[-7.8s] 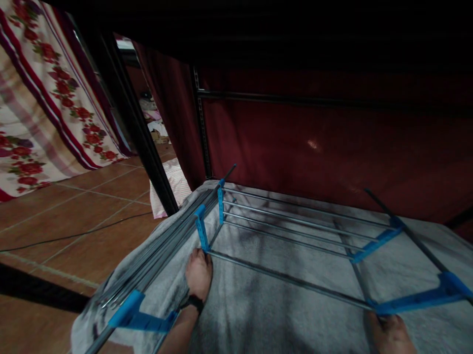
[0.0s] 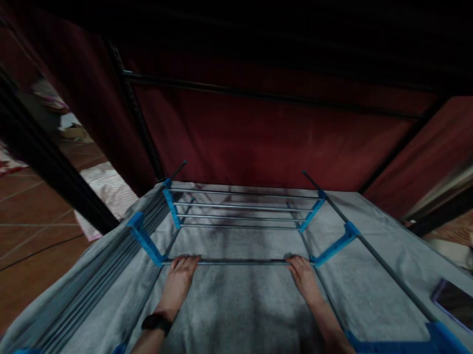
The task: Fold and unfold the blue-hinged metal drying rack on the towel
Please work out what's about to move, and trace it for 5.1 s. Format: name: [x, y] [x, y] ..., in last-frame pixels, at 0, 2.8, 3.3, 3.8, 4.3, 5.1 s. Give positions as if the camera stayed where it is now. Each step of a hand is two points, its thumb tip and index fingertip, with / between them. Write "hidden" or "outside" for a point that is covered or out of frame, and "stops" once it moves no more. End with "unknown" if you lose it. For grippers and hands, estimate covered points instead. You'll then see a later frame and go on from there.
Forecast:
gray metal rod: hidden hidden hidden [181, 175] [227, 202] [221, 254]

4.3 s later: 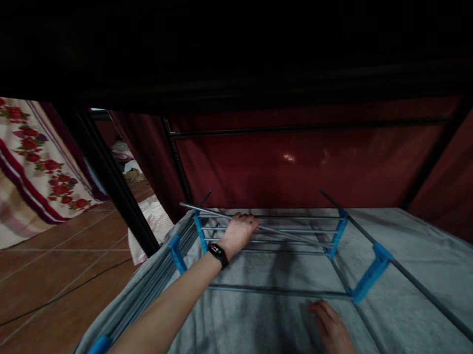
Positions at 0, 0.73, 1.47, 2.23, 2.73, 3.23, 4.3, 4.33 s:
metal rack with blue plastic connectors: [266, 267] [266, 267] [266, 267] [266, 267] [266, 267] [266, 267] [266, 254] [266, 254]
gray metal rod: [248, 225] [246, 278] [253, 286] [263, 273] [264, 266] [265, 262] stops
left hand: [256, 228]/[256, 230] [245, 282]/[257, 275] [249, 290]/[258, 286] [257, 276]/[265, 272] [249, 271]/[265, 263] [247, 266]/[263, 258] stops
right hand: [315, 318]/[307, 315] [316, 312]/[308, 313] [329, 296]/[326, 296] [343, 266]/[341, 271] [348, 265]/[344, 267] [382, 282]/[383, 278] [376, 270]/[376, 258] [376, 270]/[376, 258]

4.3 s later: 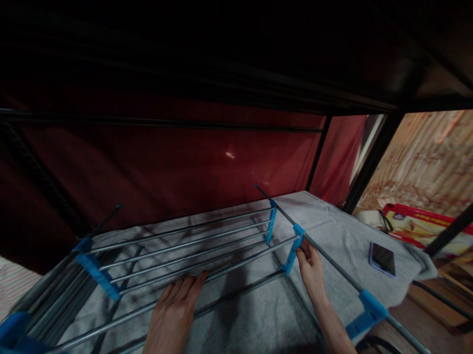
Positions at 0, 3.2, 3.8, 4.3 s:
metal rack with blue plastic connectors: [207, 270] [198, 283] [196, 278] [194, 274]
gray metal rod: [205, 279] hidden [183, 284] [185, 281]
left hand: [179, 295]/[203, 276] outside/[35, 328] unknown

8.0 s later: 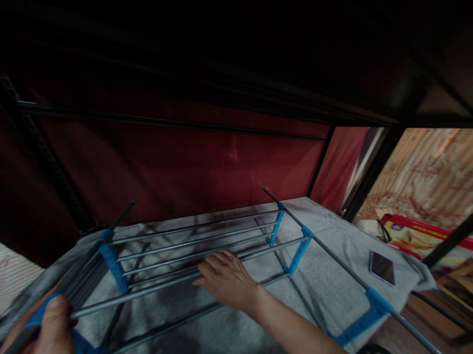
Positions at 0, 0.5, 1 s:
right hand: [192, 286]/[200, 275] [306, 256]/[311, 249] [301, 241]/[303, 230]

